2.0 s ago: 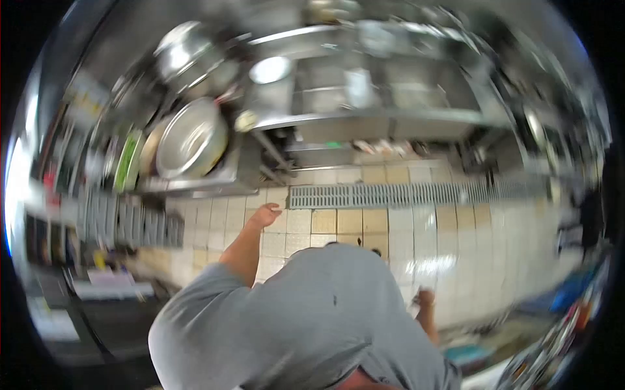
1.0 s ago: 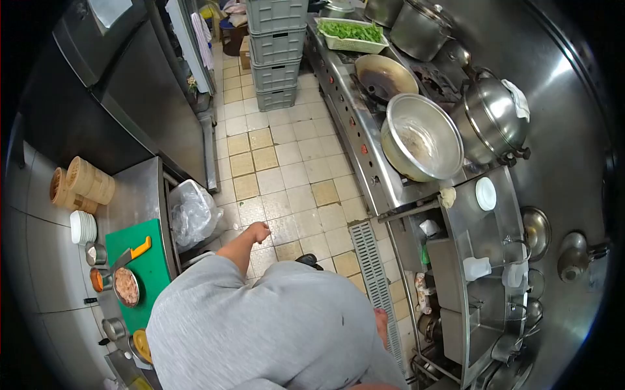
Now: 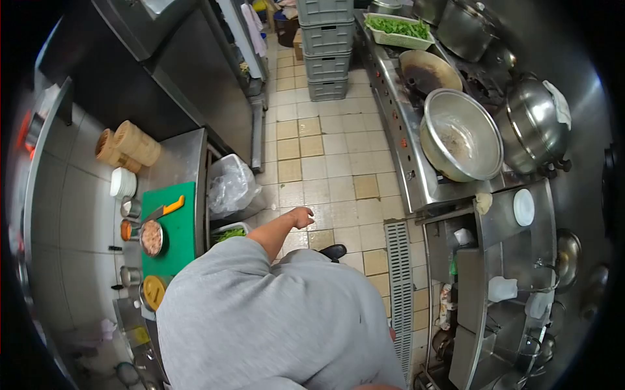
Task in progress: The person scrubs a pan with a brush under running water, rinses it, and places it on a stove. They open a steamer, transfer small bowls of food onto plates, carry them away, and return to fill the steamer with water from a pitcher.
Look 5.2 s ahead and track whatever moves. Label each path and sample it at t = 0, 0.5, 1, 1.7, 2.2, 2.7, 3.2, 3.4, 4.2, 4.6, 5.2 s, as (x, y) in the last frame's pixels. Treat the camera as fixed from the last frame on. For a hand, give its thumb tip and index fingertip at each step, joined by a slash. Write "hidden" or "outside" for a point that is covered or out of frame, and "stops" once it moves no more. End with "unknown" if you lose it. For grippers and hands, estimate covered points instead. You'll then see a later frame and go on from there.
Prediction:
left hand: (313, 220)/(311, 214) (251, 257)/(250, 257) (270, 269)/(271, 266) (397, 281)/(400, 273) (400, 252)/(398, 252) (448, 271)/(447, 271) (429, 309)/(428, 311) (422, 324)/(421, 322) (416, 274)/(413, 268) (416, 260)/(414, 257) (449, 284)/(447, 283)
right hand: (390, 299)/(387, 303) (395, 288)/(395, 292) (393, 307)/(393, 309) (331, 366)/(325, 365) (359, 367)/(350, 367) (366, 358)/(357, 355) (305, 335)/(301, 328) (302, 333)/(299, 325) (322, 362)/(320, 360) (369, 362)/(364, 362) (346, 335)/(339, 332)

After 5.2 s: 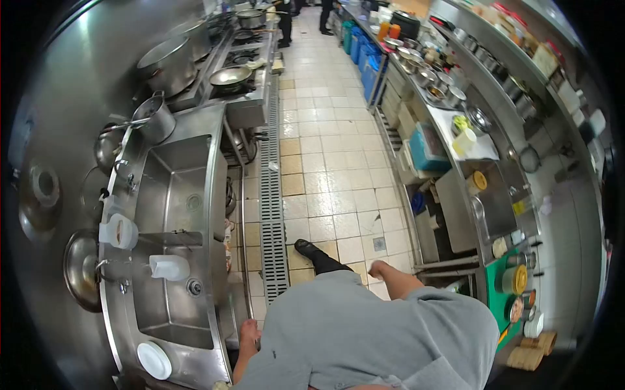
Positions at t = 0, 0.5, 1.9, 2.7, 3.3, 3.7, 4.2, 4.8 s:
left hand: (254, 316)/(256, 316) (266, 314)/(264, 314) (186, 266)/(177, 265) (183, 265)/(176, 271) (186, 268)/(178, 274) stops
right hand: (368, 270)/(374, 272) (319, 199)/(325, 201) (237, 184)/(239, 186) (179, 201)/(178, 201) (196, 204)/(196, 203) (199, 209)/(199, 209) (200, 207)/(196, 208) (195, 205)/(195, 208)

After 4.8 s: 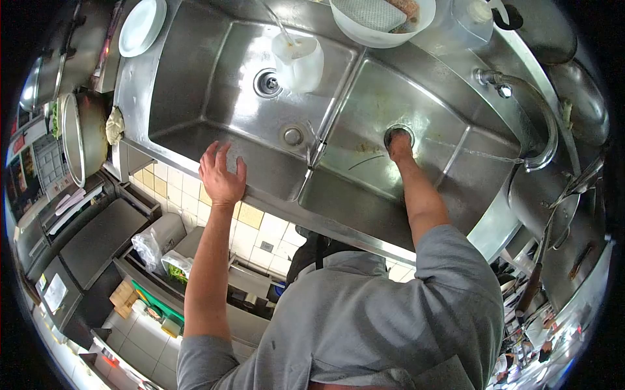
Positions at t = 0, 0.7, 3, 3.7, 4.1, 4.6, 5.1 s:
left hand: (238, 158)/(228, 142) (238, 157)/(229, 140) (267, 327)/(271, 326) (258, 304)/(262, 303) (207, 262)/(203, 254) (249, 285)/(247, 282) (240, 291)/(237, 287)
right hand: (394, 142)/(393, 137) (392, 135)/(395, 131) (173, 282)/(167, 266) (391, 203)/(378, 207) (490, 107)/(484, 107) (505, 77)/(498, 70) (509, 75)/(498, 70)

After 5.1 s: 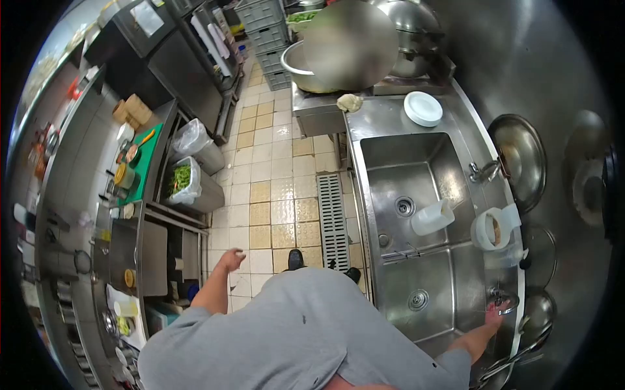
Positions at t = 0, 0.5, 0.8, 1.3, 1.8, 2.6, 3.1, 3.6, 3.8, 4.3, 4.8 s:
left hand: (244, 255)/(241, 250) (245, 264)/(242, 262) (254, 259)/(256, 257) (461, 279)/(460, 279) (478, 290)/(476, 297) (228, 252)/(227, 255) (208, 271)/(209, 271) (196, 276)/(198, 277) (205, 277)/(207, 279) (201, 272)/(203, 272) (208, 265)/(210, 266)
right hand: (505, 299)/(501, 296) (458, 302)/(458, 300) (480, 292)/(480, 290) (512, 293)/(498, 297) (504, 290)/(498, 292) (502, 300)/(503, 296) (428, 292)/(424, 300) (413, 322)/(415, 323) (406, 306)/(411, 307) (328, 305)/(331, 307) (342, 313)/(342, 315)

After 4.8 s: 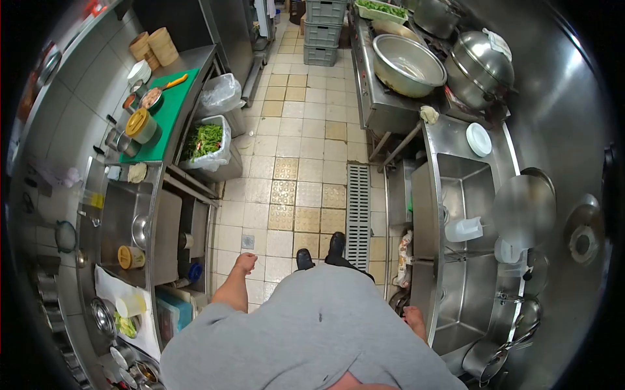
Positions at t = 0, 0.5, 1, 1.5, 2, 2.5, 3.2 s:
translucent plastic pitcher: (464, 230) (464, 230) (464, 230) (464, 230) (464, 230) (464, 231) (456, 240)
left hand: (257, 255)/(256, 255) (256, 229)/(254, 230) (285, 199)/(282, 200) (314, 132)/(312, 133) (342, 130)/(339, 131) (361, 128)/(359, 129) (523, 95)/(525, 92)
right hand: (405, 305)/(404, 307) (407, 254)/(405, 256) (406, 227)/(405, 229) (416, 233)/(412, 238) (389, 246)/(388, 247) (478, 226)/(476, 231) (476, 226)/(475, 229)

